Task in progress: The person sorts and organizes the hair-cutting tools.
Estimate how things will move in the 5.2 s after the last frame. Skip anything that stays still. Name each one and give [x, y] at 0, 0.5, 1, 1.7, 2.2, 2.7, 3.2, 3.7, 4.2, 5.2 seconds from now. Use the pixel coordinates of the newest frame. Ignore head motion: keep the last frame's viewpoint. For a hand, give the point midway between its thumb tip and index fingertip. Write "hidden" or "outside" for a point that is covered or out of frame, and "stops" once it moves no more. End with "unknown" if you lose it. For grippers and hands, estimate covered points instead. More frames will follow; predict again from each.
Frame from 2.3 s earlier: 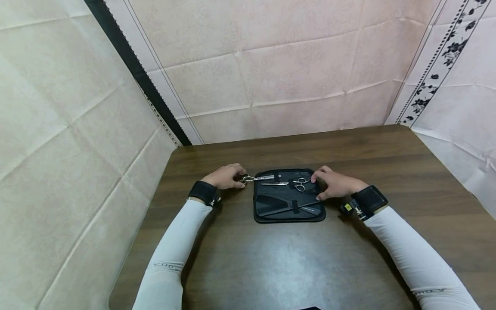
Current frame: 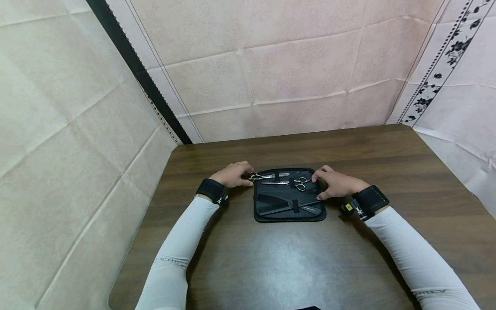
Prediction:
silver thinning scissors: [267, 177] [267, 176] [268, 176] [269, 176] [271, 176] [271, 176] [272, 175] [273, 176] [274, 176] [280, 175]
left hand: [252, 179] [252, 177] [252, 178] [252, 177] [254, 178] [255, 177] [254, 177] [256, 177] [257, 177] [263, 176]

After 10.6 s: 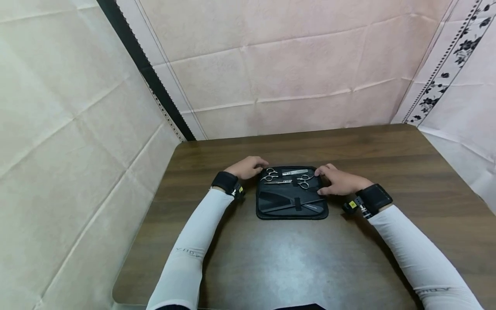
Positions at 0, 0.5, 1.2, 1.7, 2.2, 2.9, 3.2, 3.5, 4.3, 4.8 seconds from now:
left hand: [264, 168] [264, 170] [264, 168] [265, 169] [259, 169] [259, 168] [258, 166] [257, 165] [256, 168] [256, 177]
right hand: [314, 183] [313, 170] [313, 170] [313, 169] [315, 169] [315, 167] [315, 165] [315, 163] [319, 167] [321, 175]

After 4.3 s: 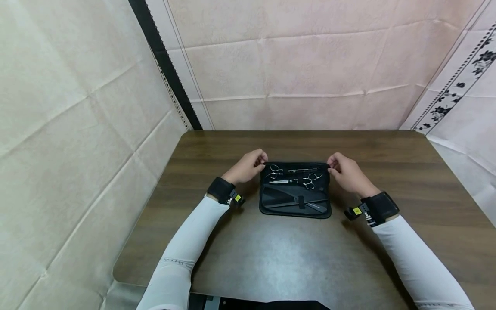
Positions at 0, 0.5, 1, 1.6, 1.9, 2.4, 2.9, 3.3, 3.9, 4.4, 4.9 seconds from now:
black zippered tool case: [295, 189] [296, 193] [295, 199] [295, 200] [295, 201] [295, 201] [295, 201] [297, 201] [296, 199] [294, 187] [294, 176]
left hand: [264, 163] [263, 172] [262, 183] [262, 198] [263, 204] [263, 207] [269, 209] [298, 203] [300, 200] [298, 187] [297, 176]
right hand: [328, 167] [329, 175] [331, 187] [330, 202] [329, 208] [328, 211] [328, 211] [333, 196] [328, 191] [325, 179] [324, 171]

